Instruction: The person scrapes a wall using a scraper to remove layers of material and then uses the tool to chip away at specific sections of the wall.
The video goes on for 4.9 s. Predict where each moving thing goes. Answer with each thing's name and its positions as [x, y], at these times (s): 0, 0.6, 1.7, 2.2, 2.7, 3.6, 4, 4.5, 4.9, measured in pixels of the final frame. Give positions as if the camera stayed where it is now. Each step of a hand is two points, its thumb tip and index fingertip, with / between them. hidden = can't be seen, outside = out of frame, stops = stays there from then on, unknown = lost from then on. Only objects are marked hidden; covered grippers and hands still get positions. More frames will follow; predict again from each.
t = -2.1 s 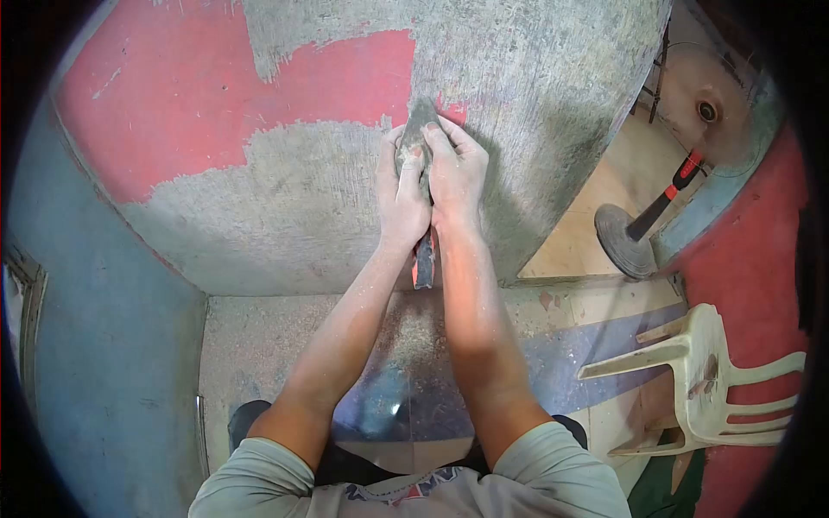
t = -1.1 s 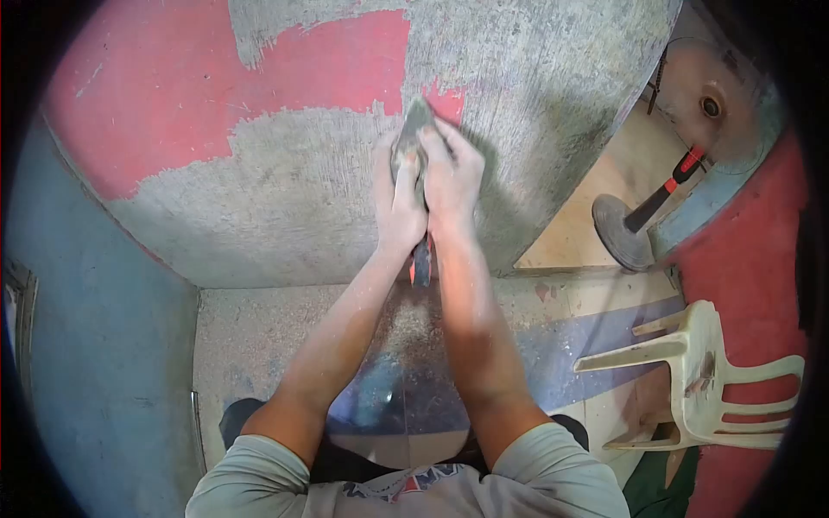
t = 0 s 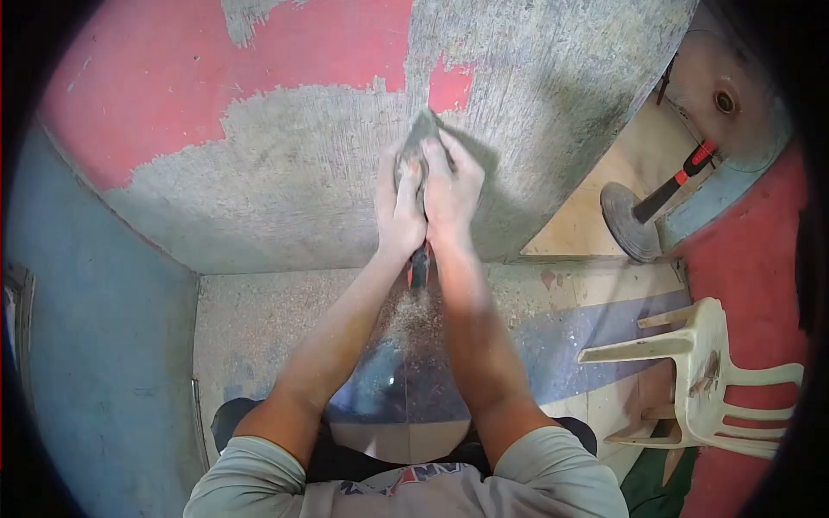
pointed trowel scraper with red and black handle: [418, 177] [427, 181] [431, 143] [430, 135] [426, 131] [434, 146] [433, 158] [435, 150] [436, 162]
left hand: [415, 163]/[408, 140] [419, 172]/[413, 149] [424, 132]/[419, 109] [429, 119]/[423, 98] [422, 118]/[419, 96] [435, 134]/[430, 113] [427, 141]/[420, 121] [433, 132]/[429, 111] [430, 146]/[428, 127]
right hand: [431, 138]/[430, 125] [440, 144]/[435, 135] [445, 104]/[439, 96] [443, 95]/[439, 84] [446, 93]/[438, 86] [451, 107]/[445, 90] [449, 115]/[443, 97] [453, 106]/[447, 88] [449, 118]/[446, 99]

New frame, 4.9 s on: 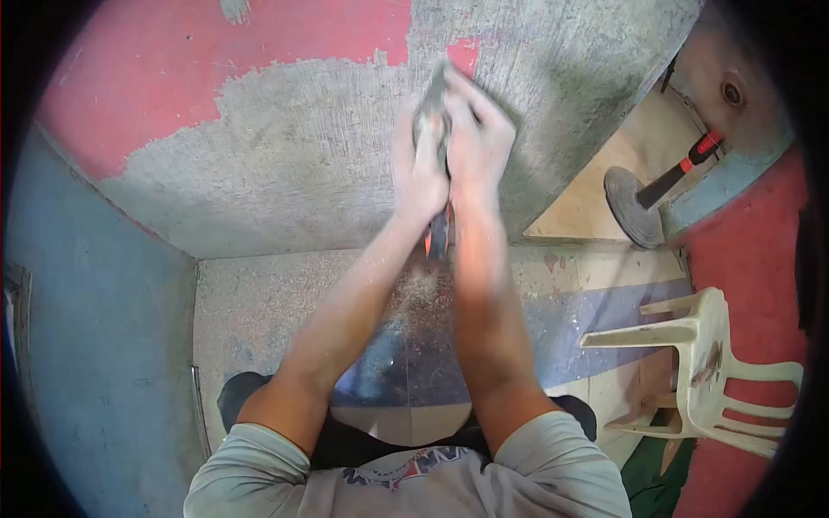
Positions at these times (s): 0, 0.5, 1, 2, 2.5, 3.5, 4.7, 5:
pointed trowel scraper with red and black handle: [440, 137] [445, 121] [449, 113] [443, 117] [440, 141] [450, 156] [454, 117] [454, 141]
left hand: [434, 120]/[431, 101] [444, 100]/[431, 80] [445, 100]/[441, 79] [442, 100]/[432, 78] [437, 125]/[435, 103] [445, 142]/[440, 123] [456, 96]/[455, 79] [449, 122]/[442, 102]
right hand: [454, 92]/[450, 72] [461, 77]/[456, 57] [466, 75]/[461, 59] [463, 74]/[455, 58] [457, 100]/[451, 81] [463, 117]/[459, 97] [473, 76]/[469, 55] [471, 95]/[466, 77]

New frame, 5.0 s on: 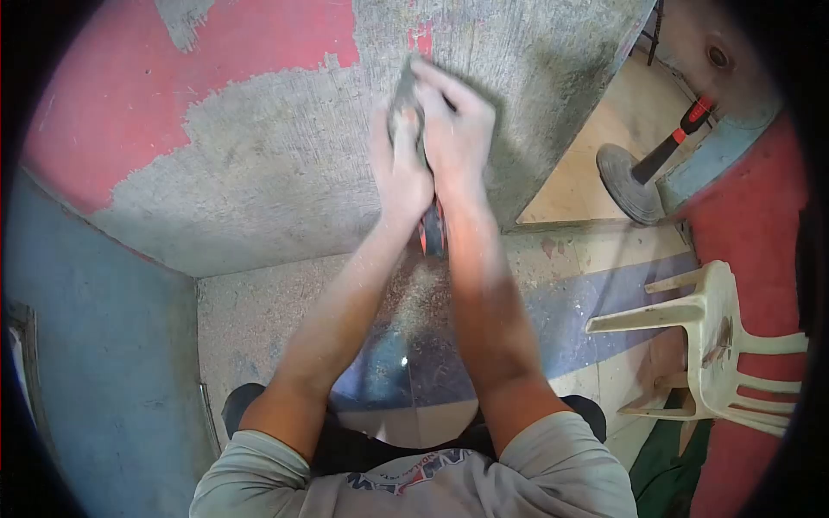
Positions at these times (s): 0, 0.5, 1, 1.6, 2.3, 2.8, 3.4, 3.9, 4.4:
pointed trowel scraper with red and black handle: [416, 135] [412, 113] [409, 98] [420, 134] [423, 122] [420, 105] [432, 149] stops
left hand: [407, 115]/[400, 97] [406, 97]/[403, 81] [404, 80]/[405, 63] [413, 116]/[411, 96] [420, 97]/[416, 75] [414, 87]/[413, 70] [425, 131]/[417, 109] [422, 123]/[420, 103] [425, 130]/[424, 114]
right hand: [426, 85]/[421, 67] [424, 70]/[421, 50] [421, 54]/[417, 33] [430, 89]/[427, 70] [437, 73]/[428, 55] [437, 60]/[428, 41] [442, 103]/[436, 87] [440, 101]/[434, 82] [443, 105]/[435, 90]

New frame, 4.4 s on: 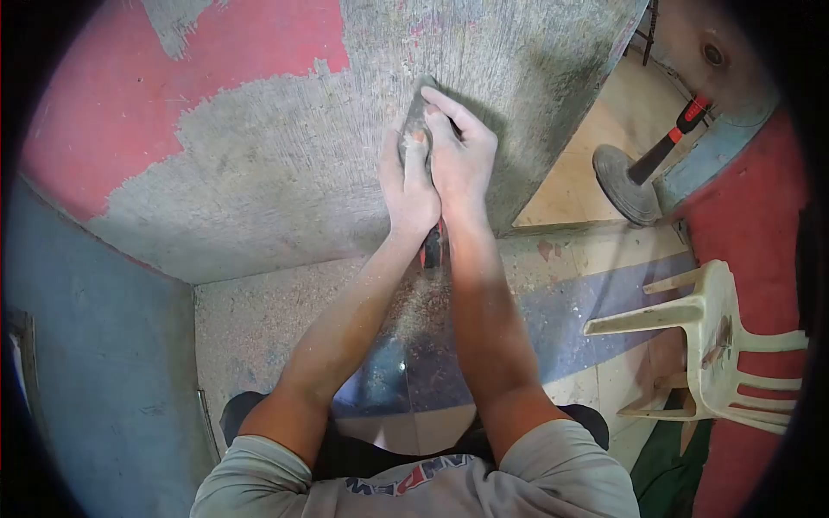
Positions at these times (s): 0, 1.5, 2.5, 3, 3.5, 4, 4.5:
pointed trowel scraper with red and black handle: [425, 153] [409, 102] [416, 127] [454, 137] [433, 128] [420, 115] [400, 72]
left hand: [417, 135]/[416, 119] [398, 83]/[393, 63] [408, 106]/[394, 88] [446, 114]/[437, 96] [429, 106]/[423, 88] [408, 96]/[400, 79] [392, 45]/[390, 36]
right hand: [434, 109]/[427, 93] [420, 59]/[407, 60] [430, 78]/[417, 79] [466, 91]/[452, 90] [448, 82]/[435, 86] [428, 66]/[416, 71] [409, 33]/[403, 38]

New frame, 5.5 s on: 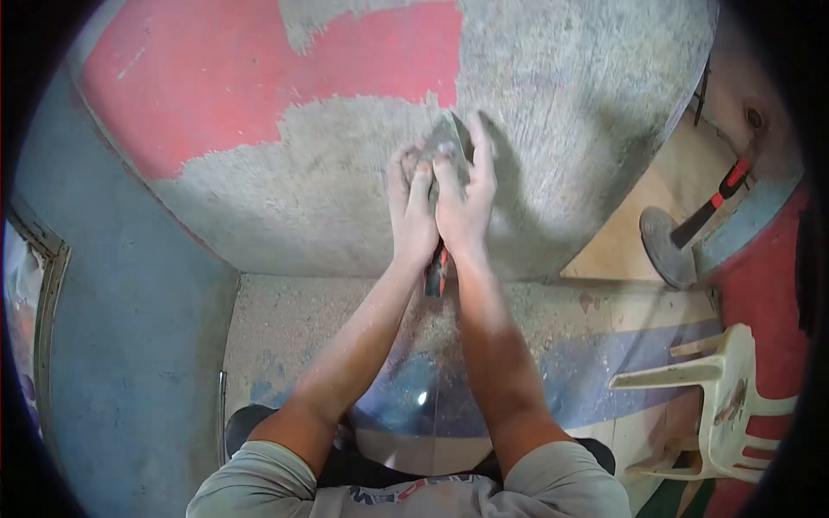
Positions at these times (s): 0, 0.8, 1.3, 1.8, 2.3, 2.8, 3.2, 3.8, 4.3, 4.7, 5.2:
pointed trowel scraper with red and black handle: [435, 181] [379, 170] [324, 182] [313, 177] [310, 172] [303, 163] [313, 186] [305, 158] [296, 139] [307, 181] [315, 189]
left hand: [423, 170]/[419, 145] [378, 203]/[395, 200] [308, 229]/[336, 229] [307, 148]/[330, 154] [303, 136]/[320, 143] [302, 126]/[321, 134] [307, 144]/[325, 152] [300, 127]/[321, 134] [295, 107]/[316, 116] [304, 138]/[324, 146] [313, 149]/[330, 158]
right hand: [449, 157]/[466, 125] [364, 183]/[382, 143] [308, 189]/[327, 173] [308, 176]/[329, 160] [308, 163]/[326, 153] [302, 146]/[314, 146] [314, 173]/[329, 169] [298, 147]/[315, 143] [285, 120]/[304, 116] [300, 154]/[317, 148] [304, 164]/[317, 164]

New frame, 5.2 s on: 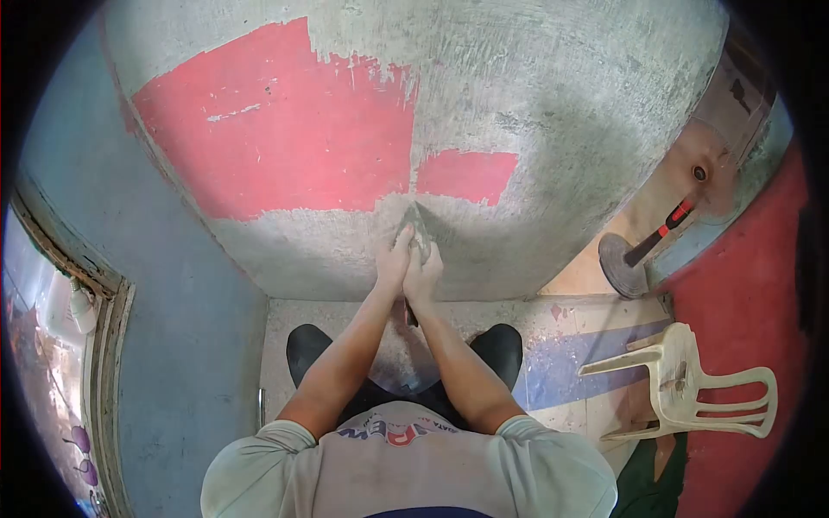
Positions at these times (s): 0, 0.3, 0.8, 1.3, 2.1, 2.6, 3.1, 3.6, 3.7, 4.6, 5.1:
pointed trowel scraper with red and black handle: [413, 255] [411, 254] [412, 249] [410, 248] [413, 251] [416, 222] [412, 220] [409, 229] [409, 257] [415, 235] [417, 240]
left hand: [409, 227]/[415, 231] [411, 227]/[413, 234] [411, 217]/[421, 222] [409, 214]/[416, 215] [408, 212]/[421, 215] [410, 183]/[416, 191] [408, 175]/[414, 183] [406, 184]/[413, 194] [403, 215]/[409, 224] [410, 194]/[412, 200] [410, 196]/[413, 206]
right hand: [415, 242]/[416, 239] [417, 241]/[414, 240] [418, 223]/[422, 229] [424, 220]/[425, 222] [418, 211]/[420, 225] [422, 177]/[423, 192] [419, 171]/[419, 187] [418, 182]/[418, 193] [418, 212]/[419, 224] [422, 189]/[421, 200] [420, 196]/[421, 210]

